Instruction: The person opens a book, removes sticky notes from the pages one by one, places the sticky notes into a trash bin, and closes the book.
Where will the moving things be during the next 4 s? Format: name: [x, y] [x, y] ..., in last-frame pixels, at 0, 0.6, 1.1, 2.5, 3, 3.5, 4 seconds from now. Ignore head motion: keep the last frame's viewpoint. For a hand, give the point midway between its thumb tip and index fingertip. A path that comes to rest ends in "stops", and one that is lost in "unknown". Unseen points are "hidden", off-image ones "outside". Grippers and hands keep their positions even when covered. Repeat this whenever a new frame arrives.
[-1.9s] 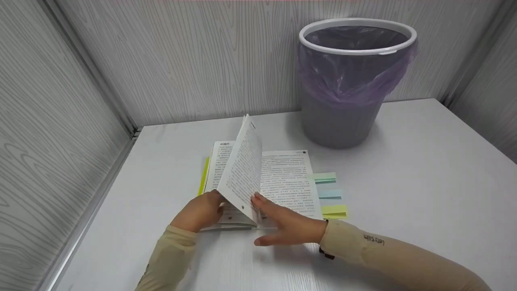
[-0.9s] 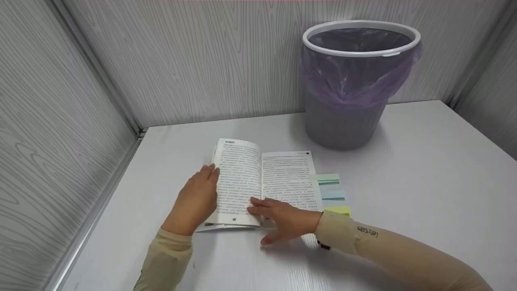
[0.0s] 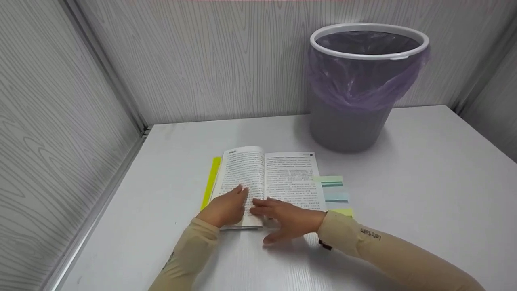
right hand: [253, 222] [275, 201] [309, 171] [320, 176] [323, 176] [325, 174] [332, 173]

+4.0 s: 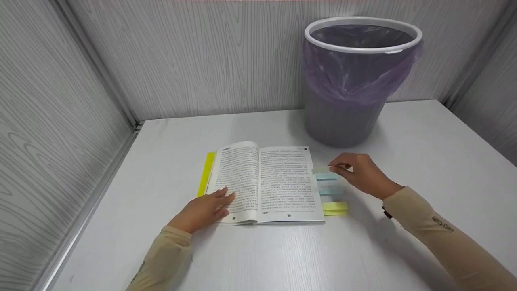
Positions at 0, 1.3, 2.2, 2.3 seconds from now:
pale green sticky strip: [325, 169] [374, 47] hidden hidden
right hand: [327, 167] [388, 45] [374, 34] unknown

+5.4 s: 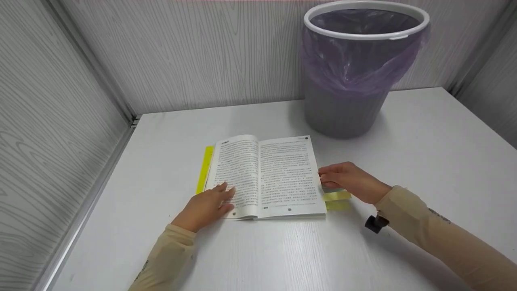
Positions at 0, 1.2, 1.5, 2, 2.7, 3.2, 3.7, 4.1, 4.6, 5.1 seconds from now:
right hand: [315, 172] [301, 163] [277, 175] [253, 192] [249, 209] [250, 211] [250, 211] [251, 212] [276, 200] [300, 188]

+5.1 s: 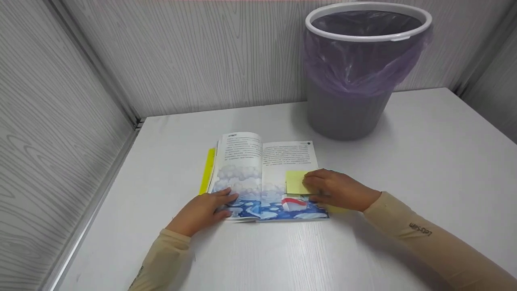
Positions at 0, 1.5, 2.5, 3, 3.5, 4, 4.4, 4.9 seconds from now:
square yellow sticky note: [301, 182] [302, 172] [311, 167] [317, 164] [322, 163] [327, 160] [339, 153] [345, 154]
right hand: [303, 190] [300, 167] [317, 162] [323, 159] [330, 158] [337, 156] [346, 150] [354, 148]

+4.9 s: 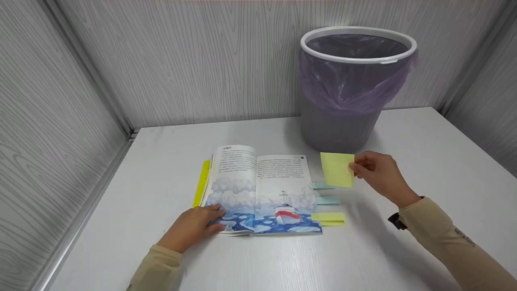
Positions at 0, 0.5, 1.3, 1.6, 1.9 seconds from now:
square yellow sticky note: [338, 169] [354, 132] [369, 55] [366, 41] hidden
right hand: [346, 163] [366, 132] [390, 59] [382, 44] unknown

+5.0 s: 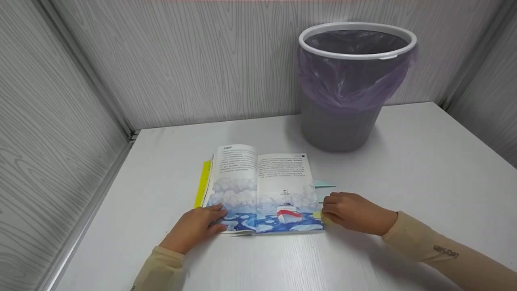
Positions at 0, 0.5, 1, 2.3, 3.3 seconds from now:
narrow yellow sticky strip: [322, 215] [321, 214] [324, 212] [362, 84] hidden
right hand: [322, 213] [322, 211] [324, 208] [367, 84] unknown

